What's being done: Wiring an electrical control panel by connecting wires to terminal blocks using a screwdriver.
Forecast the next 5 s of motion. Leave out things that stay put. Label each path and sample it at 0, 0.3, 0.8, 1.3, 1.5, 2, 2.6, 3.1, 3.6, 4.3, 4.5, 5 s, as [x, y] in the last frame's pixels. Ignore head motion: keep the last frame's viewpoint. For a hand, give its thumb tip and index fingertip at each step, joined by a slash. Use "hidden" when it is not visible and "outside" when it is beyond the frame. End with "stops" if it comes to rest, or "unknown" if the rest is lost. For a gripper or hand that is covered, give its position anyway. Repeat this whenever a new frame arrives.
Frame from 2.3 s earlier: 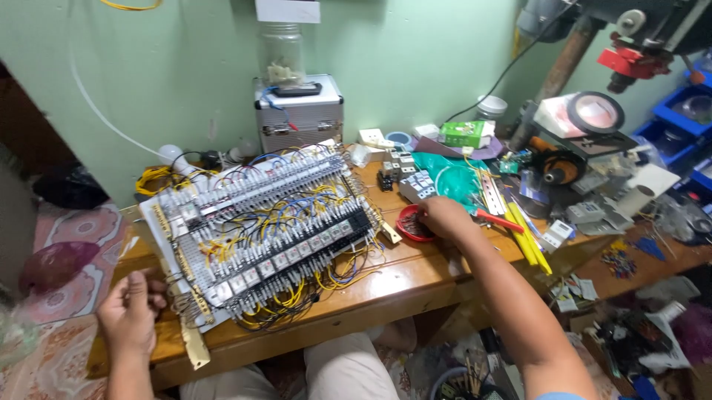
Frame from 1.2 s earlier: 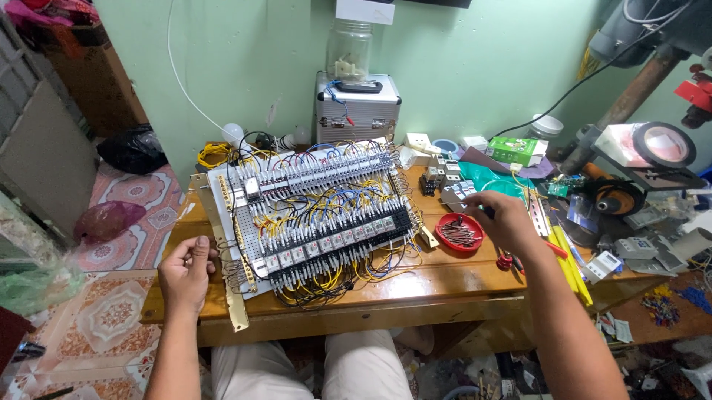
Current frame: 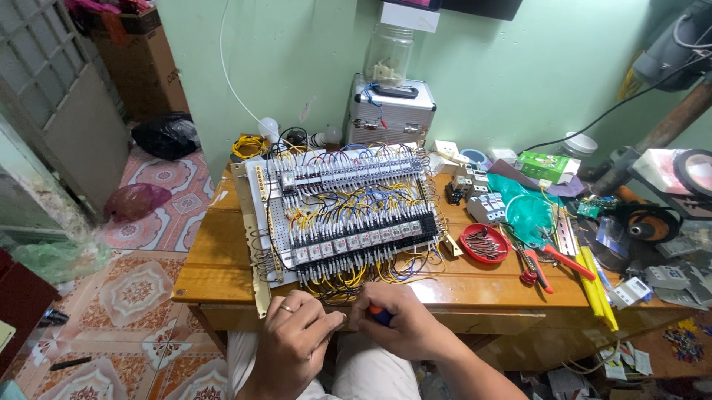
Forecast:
blue and orange screwdriver: [378, 314] [389, 310] [428, 311] [421, 316] [421, 317] [423, 318] [417, 316] [397, 309] [356, 253] [280, 221] [280, 222] hidden
short brown jumper wire: [346, 322] [304, 278] [254, 226] [260, 231] [261, 230] [261, 231] [264, 230] hidden hidden hidden hidden hidden
left hand: [332, 316]/[339, 319] [310, 301]/[312, 298] [248, 226]/[245, 220] [256, 232]/[257, 226] [257, 231]/[255, 227] [252, 233]/[255, 230] [247, 230]/[256, 233] [246, 229]/[251, 236] [258, 233]/[257, 236] stops
right hand: [353, 317]/[355, 326] [356, 321]/[364, 317] [402, 313]/[405, 317] [395, 317]/[400, 323] [394, 318]/[400, 324] [396, 319]/[401, 323] [394, 323]/[394, 318] [384, 324]/[378, 314] [357, 258]/[355, 246] [280, 225]/[284, 222] [281, 226]/[284, 225] [269, 235]/[271, 230]

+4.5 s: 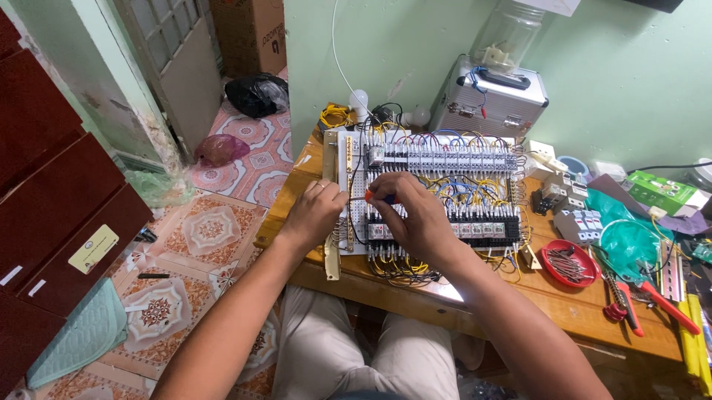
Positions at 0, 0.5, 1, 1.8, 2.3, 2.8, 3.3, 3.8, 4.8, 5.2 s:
left hand: [338, 201]/[338, 205] [342, 202]/[337, 207] [341, 204]/[339, 208] [341, 199]/[338, 205] [326, 195]/[326, 180] [329, 184]/[326, 178] [333, 193]/[333, 185] [334, 192]/[334, 191] [331, 191]/[328, 187] [335, 197]/[339, 203]
right hand: [374, 201]/[377, 200] [360, 207]/[364, 202] [366, 198]/[360, 189] [350, 185]/[361, 182] [368, 190]/[383, 179] [367, 185]/[381, 178] [367, 185]/[379, 176] [364, 181]/[374, 175] [349, 184]/[354, 178] [351, 186]/[353, 178]

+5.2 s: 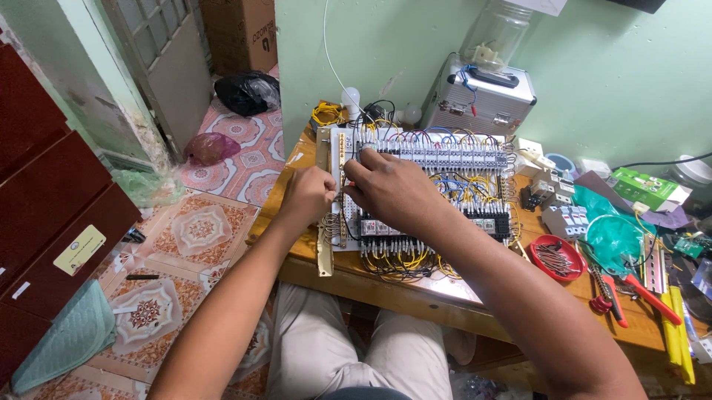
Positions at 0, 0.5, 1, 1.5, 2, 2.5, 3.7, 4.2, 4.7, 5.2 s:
blue and orange screwdriver: hidden hidden hidden hidden hidden [606, 207] hidden hidden [503, 308] [394, 322]
short brown jumper wire: hidden hidden hidden hidden hidden hidden hidden [589, 242] [493, 271] [358, 310]
left hand: [332, 195]/[337, 201] [331, 195]/[339, 194] [329, 192]/[333, 177] [327, 190]/[331, 180] [339, 195]/[340, 190] [339, 193]/[335, 171] [321, 184]/[316, 181] [322, 183]/[317, 180] [331, 232]/[334, 225] [356, 316]/[354, 307]
right hand: [351, 183]/[352, 176] [350, 183]/[352, 176] [349, 185]/[349, 177] [345, 196]/[344, 187] [347, 195]/[345, 186] [583, 217]/[593, 201] [591, 275]/[583, 266] [601, 253]/[599, 249] [478, 300]/[478, 295] [367, 310]/[364, 307]

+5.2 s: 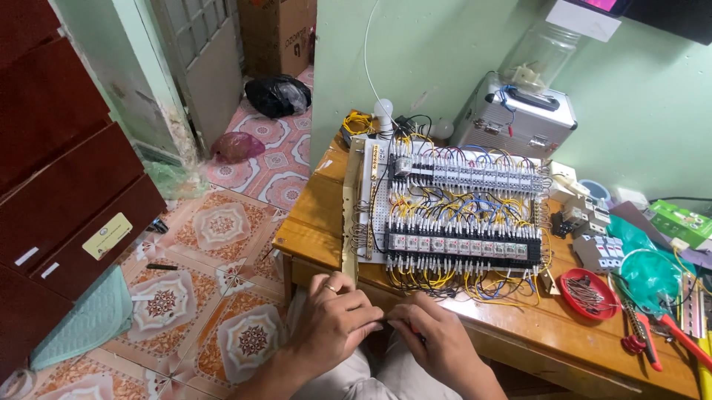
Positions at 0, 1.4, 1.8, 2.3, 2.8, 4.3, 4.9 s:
blue and orange screwdriver: [421, 336] [451, 351] [458, 349] [484, 310] [414, 207] [397, 197] hidden
short brown jumper wire: [384, 320] [366, 202] [368, 202] hidden hidden hidden hidden
left hand: [380, 326]/[380, 317] [361, 203]/[363, 199] [357, 201]/[367, 199] [356, 193]/[364, 203] [362, 199]/[365, 206] [365, 205]/[360, 210] [360, 200]/[357, 207]
right hand: [394, 321]/[390, 317] [421, 341]/[427, 339] [426, 342]/[431, 337] [468, 332]/[468, 286] [409, 206]/[419, 207] [395, 198]/[401, 183] [394, 189]/[393, 177]

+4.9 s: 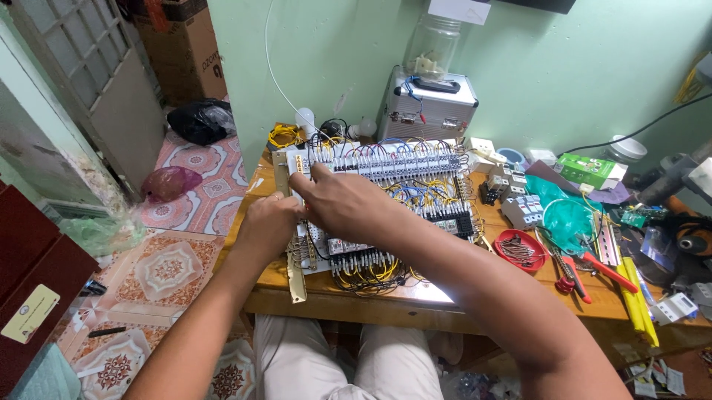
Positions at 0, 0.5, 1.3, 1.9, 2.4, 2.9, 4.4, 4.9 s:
left hand: [292, 214]/[291, 221] [292, 212]/[291, 219] [289, 218]/[290, 220] [289, 214]/[288, 220] [279, 200]/[278, 192] [288, 202]/[285, 197] [290, 210]/[293, 213] [289, 213]/[296, 217]
right hand: [306, 198]/[306, 186] [306, 200]/[310, 189] [306, 205]/[306, 197] [292, 210]/[299, 193] [313, 206]/[320, 198] [313, 210]/[319, 201] stops

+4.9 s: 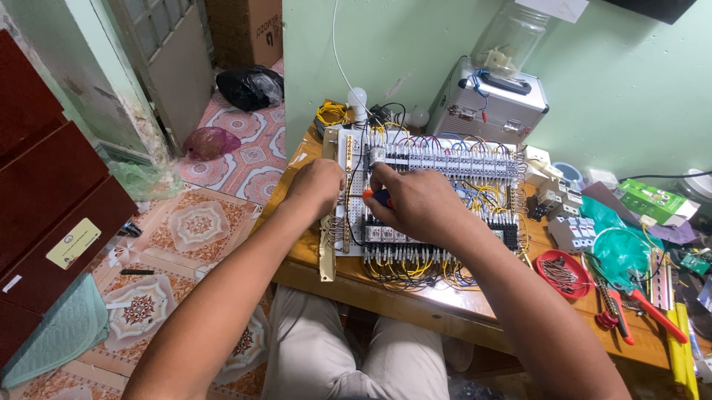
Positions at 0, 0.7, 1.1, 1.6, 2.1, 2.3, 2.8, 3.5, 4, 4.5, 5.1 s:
blue and orange screwdriver: [375, 194] [372, 192] [369, 190] [367, 189] [365, 188] [364, 188] [361, 194] hidden hidden hidden [590, 315]
short brown jumper wire: hidden hidden hidden hidden hidden hidden hidden hidden hidden [610, 269] [556, 290]
left hand: [331, 195]/[338, 200] [333, 191]/[343, 188] [333, 192]/[349, 183] [334, 191]/[329, 189] [333, 195]/[333, 194] [336, 194]/[337, 196] [338, 194]/[337, 193] [331, 189]/[321, 181] [328, 193]/[318, 187] stops
right hand: [369, 200]/[375, 190] [368, 194]/[374, 185] [369, 196]/[372, 177] [361, 186]/[359, 177] [365, 184]/[364, 178] [361, 189]/[359, 181] [365, 200]/[358, 189] [603, 276]/[594, 273] [589, 277]/[585, 279] [616, 287]/[619, 286] [556, 298]/[556, 289]

